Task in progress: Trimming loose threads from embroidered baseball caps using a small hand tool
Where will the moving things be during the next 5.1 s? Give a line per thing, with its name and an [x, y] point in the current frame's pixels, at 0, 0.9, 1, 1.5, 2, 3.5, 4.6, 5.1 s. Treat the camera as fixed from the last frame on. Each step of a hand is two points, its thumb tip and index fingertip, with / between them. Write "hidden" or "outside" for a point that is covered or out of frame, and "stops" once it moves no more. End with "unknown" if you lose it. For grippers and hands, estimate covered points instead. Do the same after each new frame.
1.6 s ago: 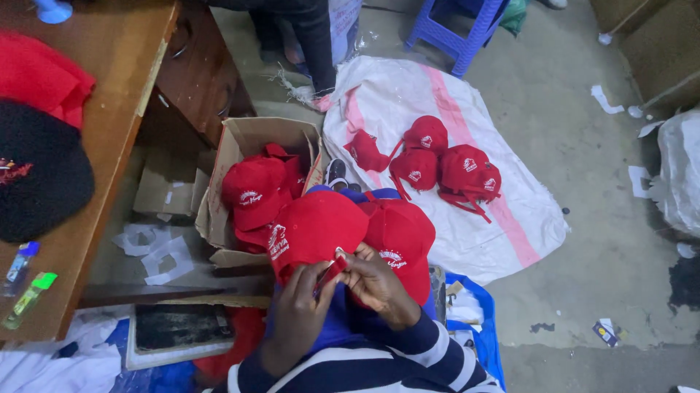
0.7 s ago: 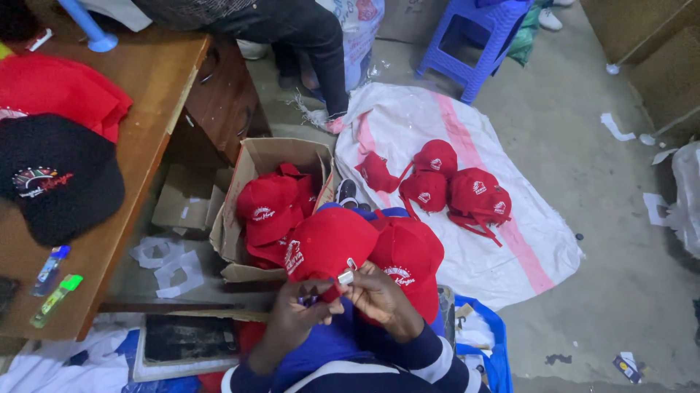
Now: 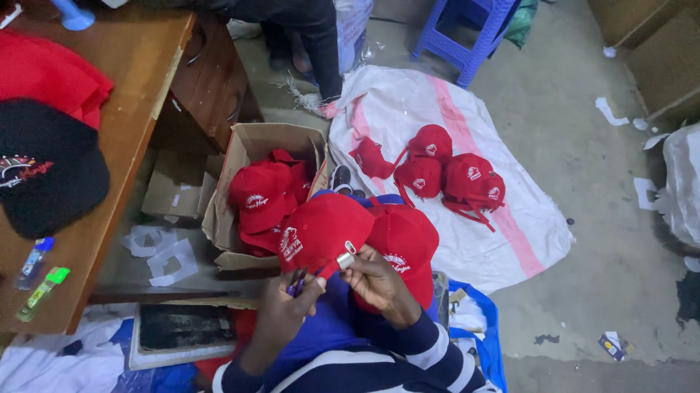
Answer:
red embroidered baseball cap: [325, 233] [326, 234] [325, 236] [329, 229] [329, 241] [320, 253] [322, 235] [321, 231]
purple thread snips: [296, 285] [308, 281] [309, 286] hidden hidden [317, 270] hidden [307, 287]
left hand: [322, 279]/[319, 296] [330, 276]/[326, 295] [332, 280]/[328, 297] [326, 282]/[334, 280] [332, 280]/[337, 290] [341, 264]/[332, 271] [327, 287]/[327, 283] [313, 287]/[313, 282]
right hand: [346, 260]/[342, 250] [343, 268]/[340, 259] [341, 271]/[338, 262] [347, 264]/[344, 256] [342, 273]/[340, 263] [331, 278]/[330, 277] [335, 276]/[331, 262] [323, 281]/[330, 275]

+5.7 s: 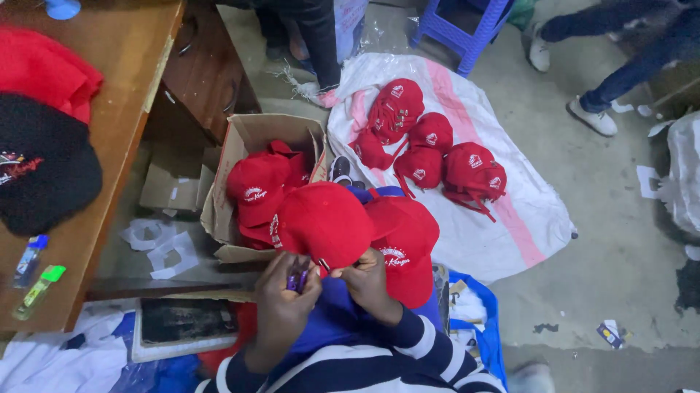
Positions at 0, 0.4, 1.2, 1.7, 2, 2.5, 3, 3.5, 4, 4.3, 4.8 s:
red embroidered baseball cap: [324, 224] [325, 225] [316, 225] [316, 236] [326, 251] [309, 253] [300, 244] [300, 246] [304, 251] [300, 302] [302, 262]
purple thread snips: [296, 277] [297, 280] [304, 302] [314, 300] [320, 299] [328, 297] [320, 296] [317, 290] [329, 302] hidden hidden
left hand: [314, 269]/[308, 275] [316, 264]/[310, 270] [313, 283]/[304, 257] [313, 291]/[317, 268] [320, 309]/[307, 276] [346, 288]/[326, 255] [316, 297]/[314, 260] [326, 283]/[312, 255] [330, 305]/[329, 271] [263, 235]/[274, 213] [236, 222]/[245, 229]
right hand: [328, 271]/[335, 265] [323, 280]/[330, 276] [336, 260]/[328, 260] [341, 262]/[327, 227] [348, 257]/[337, 226] [321, 246]/[316, 243] [323, 230]/[318, 227] [321, 242]/[325, 242] [319, 239]/[308, 239] [319, 286]/[305, 292] [334, 248]/[334, 219]

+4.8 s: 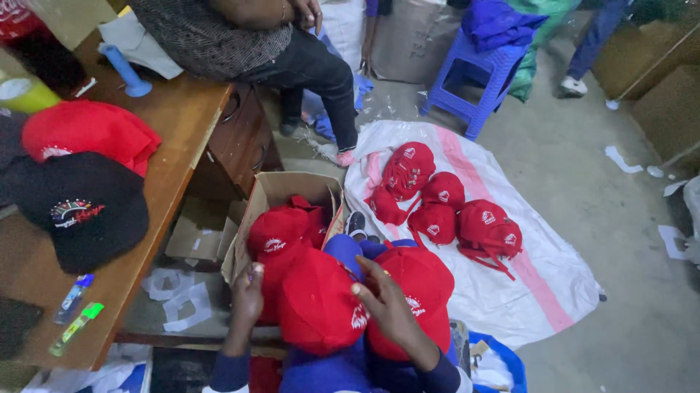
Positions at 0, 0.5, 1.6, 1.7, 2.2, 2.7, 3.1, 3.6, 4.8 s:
red embroidered baseball cap: [320, 301] [302, 318] [290, 237] stops
red embroidered baseball cap: [413, 293] [413, 293] [413, 293] [413, 293] [418, 306] [424, 310] [423, 293] [402, 275] [393, 274]
purple thread snips: hidden hidden [277, 296] [295, 277] [315, 270] [338, 261] [360, 254] [319, 261] [368, 297]
left hand: [260, 265]/[267, 273] [261, 281]/[259, 271] [279, 274]/[287, 276] [303, 275]/[311, 281] [394, 257]/[402, 251] [378, 268]/[384, 264] [367, 250]/[373, 241] [337, 262]/[337, 255] [368, 314]/[366, 277]
right hand: [352, 287]/[352, 261] [315, 379]/[302, 342] [396, 313]/[390, 310] [388, 351]/[387, 323] [398, 367]/[387, 344] [397, 388]/[393, 362] [405, 350]/[392, 340] [450, 308]/[427, 289] [423, 291]/[396, 277]

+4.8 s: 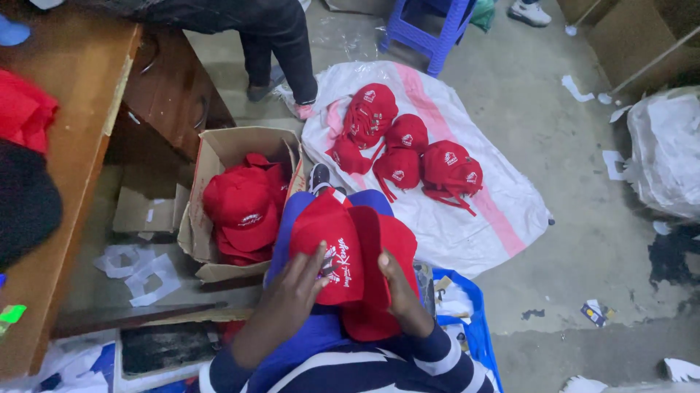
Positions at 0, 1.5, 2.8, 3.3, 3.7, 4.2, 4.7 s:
red embroidered baseball cap: [339, 251] [334, 259] [335, 258] [334, 261] [329, 256] [318, 243] [289, 231]
purple thread snips: [326, 265] [322, 276] [331, 274] [331, 277] [324, 269] [276, 256] [233, 269]
left hand: [327, 282]/[322, 244] [319, 283]/[326, 268] [324, 282]/[332, 271] [322, 281]/[330, 274] [318, 278]/[325, 262] [288, 258]/[291, 239] [289, 306]/[238, 222]
right hand: [381, 255]/[353, 242] [379, 277]/[374, 254] [370, 254]/[349, 251] [364, 259]/[346, 247] [372, 253]/[347, 245] [344, 300]/[350, 245] [313, 287]/[307, 275]

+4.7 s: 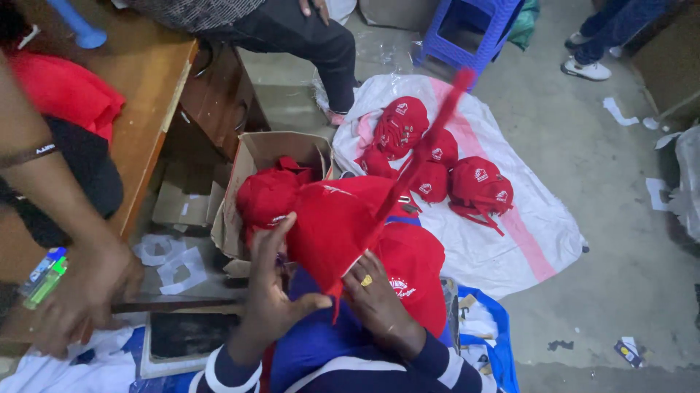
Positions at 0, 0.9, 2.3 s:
red embroidered baseball cap: [335, 229] [354, 254] [374, 251]
purple thread snips: [281, 260] [323, 315] [363, 280]
left hand: [330, 300]/[288, 217] [333, 333]/[344, 287] [366, 290]/[359, 264]
right hand: [344, 288]/[339, 275] [364, 271]/[374, 248] [362, 292]/[364, 295]

